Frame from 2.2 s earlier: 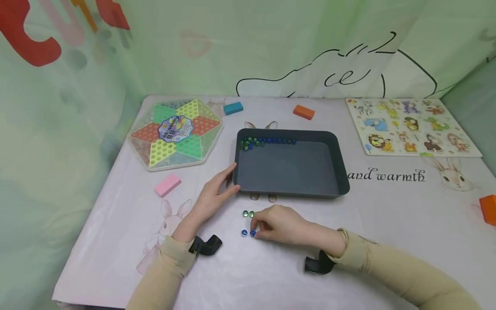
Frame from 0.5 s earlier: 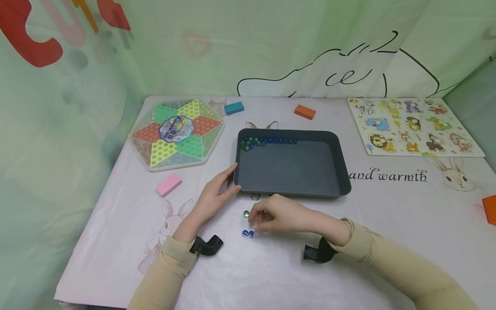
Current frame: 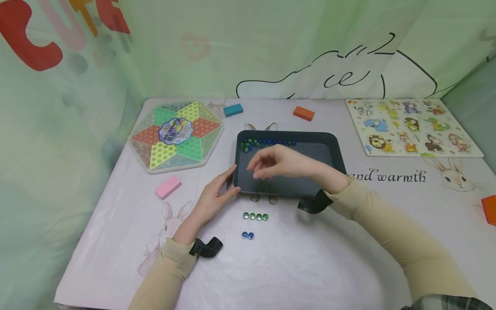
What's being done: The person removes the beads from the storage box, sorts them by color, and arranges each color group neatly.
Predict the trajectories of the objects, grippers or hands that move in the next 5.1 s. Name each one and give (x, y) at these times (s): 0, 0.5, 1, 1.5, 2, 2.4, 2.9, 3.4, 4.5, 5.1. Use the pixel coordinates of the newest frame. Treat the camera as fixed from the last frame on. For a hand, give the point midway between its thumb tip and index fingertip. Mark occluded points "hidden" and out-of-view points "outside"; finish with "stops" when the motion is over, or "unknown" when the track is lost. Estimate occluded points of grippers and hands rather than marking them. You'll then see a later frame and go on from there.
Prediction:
green glass bead: hidden hidden hidden (244, 150) (242, 153) (242, 154) (252, 147) (265, 170) (273, 216) (271, 217)
right hand: (264, 174) (263, 147) (259, 150) (257, 151) (254, 154) (254, 154) (265, 149) (277, 172) (284, 219) (283, 219)

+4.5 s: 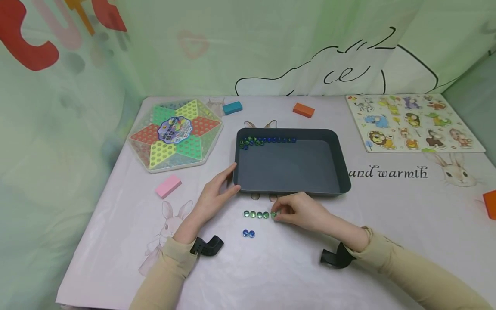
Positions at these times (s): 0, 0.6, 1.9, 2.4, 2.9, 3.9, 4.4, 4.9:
blue glass bead: (246, 147) (246, 147) (246, 147) (246, 147) (243, 151) (250, 140) (268, 152) (271, 191)
right hand: (284, 217) (283, 217) (263, 147) (259, 147) (257, 151) (265, 141) (279, 152) (283, 192)

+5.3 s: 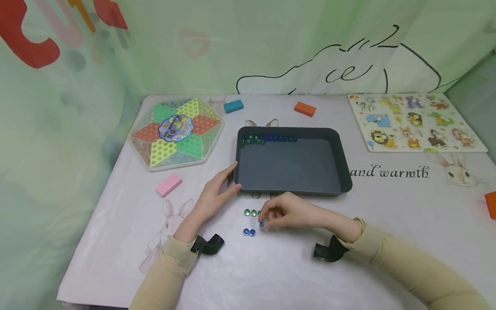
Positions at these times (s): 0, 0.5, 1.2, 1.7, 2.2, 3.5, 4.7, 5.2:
blue glass bead: (262, 224) (259, 233) stops
green glass bead: (263, 142) (263, 142) (263, 142) (263, 142) hidden (264, 143) (265, 142) (270, 156)
right hand: (274, 225) (270, 234) (270, 235) (270, 216) (270, 158) (275, 142) (276, 143) (282, 158)

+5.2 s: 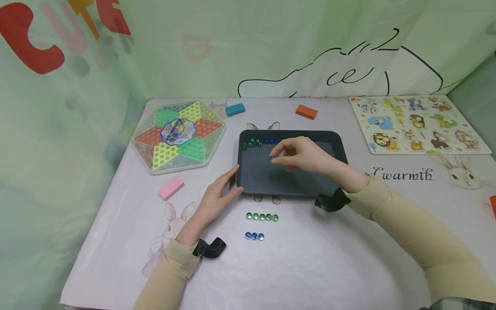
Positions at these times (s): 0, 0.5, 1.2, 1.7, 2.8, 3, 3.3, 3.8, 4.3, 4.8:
green glass bead: (271, 158) (282, 193) (282, 216) stops
right hand: (284, 160) (295, 195) (293, 219) (292, 220) (286, 167) (286, 148) (293, 138) (309, 139) (308, 144) (308, 143)

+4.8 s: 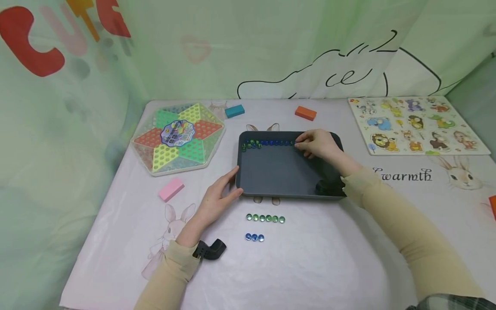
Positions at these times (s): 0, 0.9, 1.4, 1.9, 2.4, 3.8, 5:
blue glass bead: (296, 144) (282, 178) (270, 224) (268, 236) stops
right hand: (308, 144) (295, 180) (281, 226) (280, 238) (279, 238) (306, 133) (303, 144)

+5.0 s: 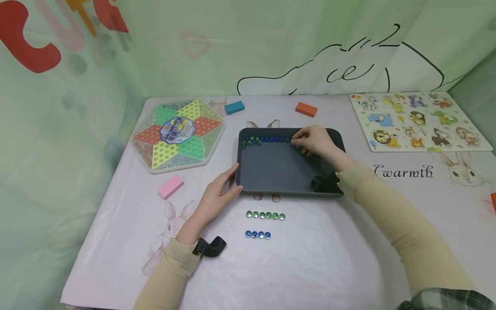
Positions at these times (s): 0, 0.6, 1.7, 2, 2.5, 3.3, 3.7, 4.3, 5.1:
green glass bead: (292, 141) (293, 146) (290, 215) stops
right hand: (304, 141) (305, 148) (302, 217) (302, 219) (302, 219) (299, 185) (295, 148) (299, 139) (300, 144)

